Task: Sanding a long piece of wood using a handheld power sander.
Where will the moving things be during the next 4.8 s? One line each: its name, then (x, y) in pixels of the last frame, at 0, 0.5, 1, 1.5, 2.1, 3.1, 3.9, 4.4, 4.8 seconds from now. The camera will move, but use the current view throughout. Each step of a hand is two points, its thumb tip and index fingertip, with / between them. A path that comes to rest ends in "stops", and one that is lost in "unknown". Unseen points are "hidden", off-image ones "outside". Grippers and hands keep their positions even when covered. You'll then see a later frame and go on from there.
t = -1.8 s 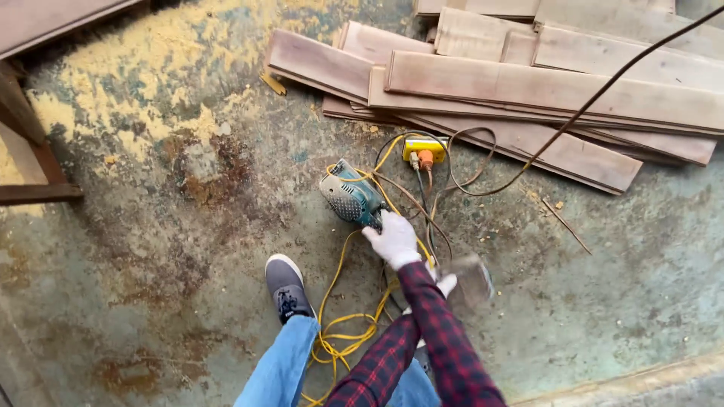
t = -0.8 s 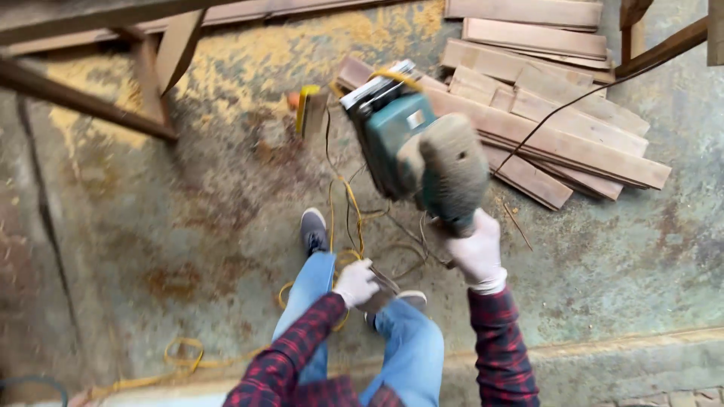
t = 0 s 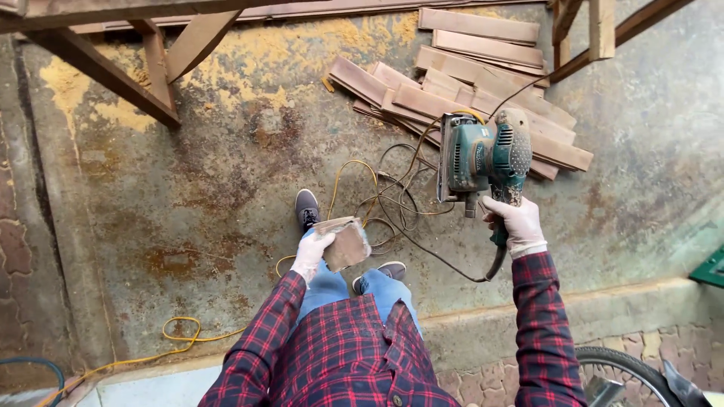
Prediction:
teal power sander: (486, 158) (473, 199) (441, 228) (468, 332) outside outside outside hidden hidden
worn sandpaper sheets: (343, 242) (332, 230) (313, 240) (315, 247) (357, 175) outside (303, 128) (383, 216) (390, 224)
left hand: (331, 236)/(333, 229) (320, 221)/(322, 216) (303, 232)/(304, 228) (308, 238)/(308, 233) (342, 166)/(346, 160) outside (296, 113)/(297, 116) (380, 204)/(381, 206) (385, 213)/(386, 214)
right hand: (487, 199)/(493, 202) (475, 220)/(481, 223) (449, 250)/(460, 252) (477, 358)/(479, 356) (687, 369)/(704, 359) outside (413, 198)/(422, 196) (420, 177)/(425, 162) (421, 168)/(426, 172)

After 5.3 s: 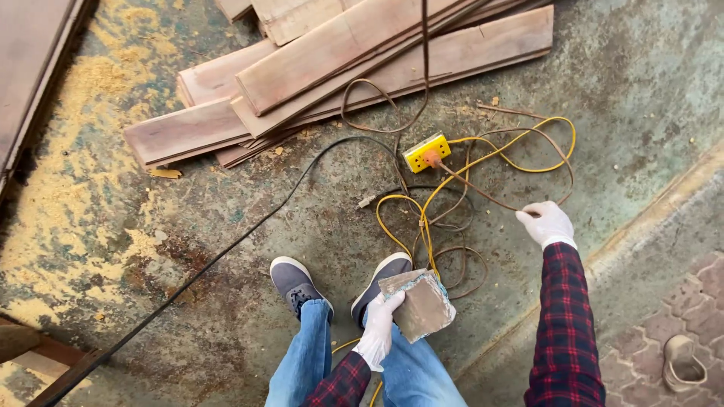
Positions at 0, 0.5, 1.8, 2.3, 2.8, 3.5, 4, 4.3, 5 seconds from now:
worn sandpaper sheets: (419, 304) (424, 316) (399, 291) (419, 323) (412, 315) (417, 319) (415, 310) (405, 261) (404, 240)
yellow power strip with brown cord: (427, 153) (443, 155) (436, 154) stops
black sander cord with plug: (351, 139) (351, 139) (500, 226) (502, 317) (522, 335) (424, 213) (415, 208) (411, 206) (403, 205)
left hand: (401, 293)/(405, 284) (409, 303)/(412, 298) (383, 284)/(384, 276) (411, 300)/(423, 300) (406, 299)/(416, 296) (405, 301)/(411, 297) (398, 294)/(401, 286) (387, 253)/(389, 242) (385, 230)/(382, 219)
right hand: (520, 213)/(527, 210) (557, 179)/(566, 174) (514, 273)/(500, 257) (445, 334)/(445, 326) (521, 337)/(507, 326) (429, 223)/(423, 218) (424, 209)/(416, 208) (421, 227)/(413, 215) (447, 245)/(442, 237)

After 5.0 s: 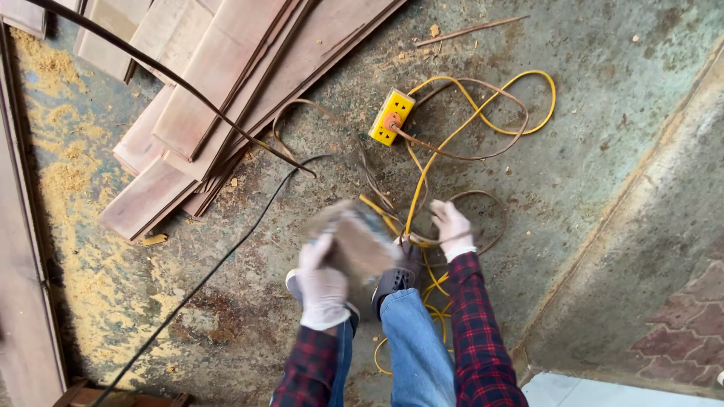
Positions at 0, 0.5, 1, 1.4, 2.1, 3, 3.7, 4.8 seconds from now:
worn sandpaper sheets: (354, 239) (314, 335) (320, 267) (414, 307) (342, 268) (358, 260) (357, 262) (336, 322)
black sander cord with plug: (371, 187) (348, 267) (461, 267) (501, 340) (377, 176) (372, 166) (366, 172) outside
left hand: (324, 238)/(325, 222) (293, 312)/(323, 291) (294, 264)/(305, 245) (392, 287)/(410, 269) (322, 267)/(336, 251) (334, 258)/(347, 245) (332, 260)/(345, 247) (326, 294)/(345, 268)
right hand: (440, 211)/(432, 203) (346, 278)/(326, 260) (659, 248)/(615, 244) (500, 341)/(456, 346) (396, 181)/(411, 183) (388, 175)/(399, 161) (377, 184)/(382, 174) (722, 389)/outside

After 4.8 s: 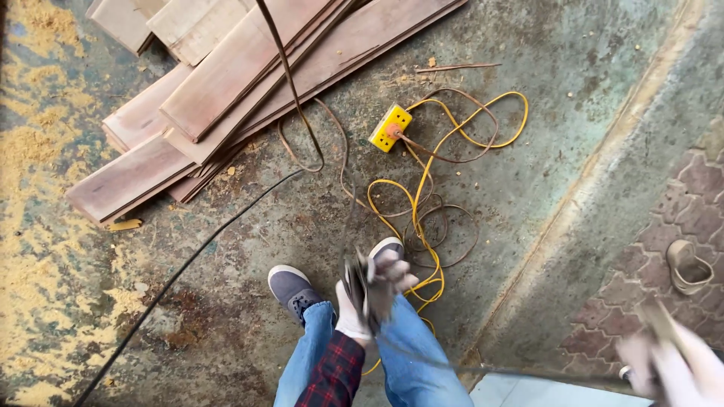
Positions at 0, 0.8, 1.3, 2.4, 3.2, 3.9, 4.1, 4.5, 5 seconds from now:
worn sandpaper sheets: (364, 292) (284, 267) (304, 255) (299, 329) outside hidden hidden hidden hidden
black sander cord with plug: (554, 376) (373, 147) (367, 138) outside stops
left hand: (356, 267)/(374, 244) (275, 278)/(263, 272) (293, 267)/(289, 261) (300, 347)/(294, 333) outside unknown
right hand: (657, 318)/(660, 293) (395, 156)/(403, 162) (393, 148)/(397, 153) (418, 247)/(427, 226) unknown

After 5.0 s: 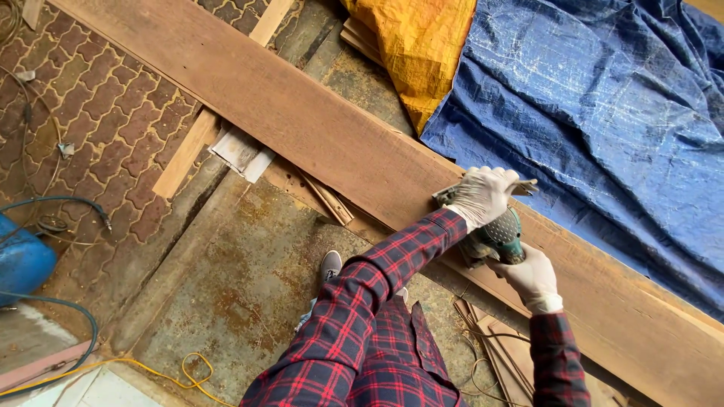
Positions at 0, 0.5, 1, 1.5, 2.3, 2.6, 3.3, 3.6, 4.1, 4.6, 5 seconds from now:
teal power sander: (489, 228) (425, 171) (362, 127) (381, 131) (507, 196) (504, 209) (446, 173) (379, 128) (260, 50) (224, 35) (271, 54)
worn sandpaper sheets: (521, 187) (463, 125) (394, 86) (413, 88) (557, 167) (546, 186) (475, 136) (402, 91) (275, 7) outside (283, 9)
left hand: (516, 183)/(509, 181) (446, 127)/(449, 127) (384, 81)/(383, 79) (404, 83)/(399, 82) (541, 164)/(544, 163) (532, 186)/(530, 184) (467, 133)/(463, 132) (399, 87)/(394, 86) (270, 3)/(266, 1) outside (279, 2)/(275, 1)
right hand: (488, 261)/(496, 257) (427, 203)/(437, 199) (364, 154)/(374, 149) (386, 162)/(398, 153) (516, 234)/(527, 231) (525, 250)/(532, 237) (460, 201)/(470, 196) (395, 157)/(406, 154) (269, 75)/(283, 69) (233, 62)/(249, 53) (277, 80)/(292, 79)

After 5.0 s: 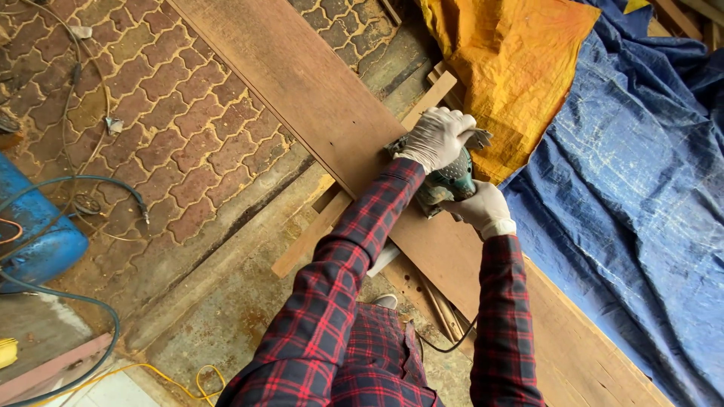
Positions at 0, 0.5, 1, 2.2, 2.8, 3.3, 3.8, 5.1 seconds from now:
teal power sander: (443, 175) (456, 193) (457, 190) (462, 202) (502, 244) (545, 295) (544, 315) (397, 178)
worn sandpaper sheets: (475, 138) (488, 158) (488, 150) (490, 161) (537, 209) (587, 273) (588, 295) (420, 136)
left hand: (473, 131)/(467, 127) (486, 151)/(482, 146) (481, 144)/(478, 139) (482, 155)/(479, 151) (531, 200)/(521, 201) (582, 267)/(575, 263) (583, 289)/(578, 283) (410, 130)/(406, 130)
right hand: (442, 204)/(452, 200) (460, 225)/(470, 214) (459, 220)/(471, 212) (466, 232)/(474, 223) (502, 272)/(508, 266) (545, 326)/(551, 324) (545, 343)/(553, 348) (403, 208)/(414, 202)

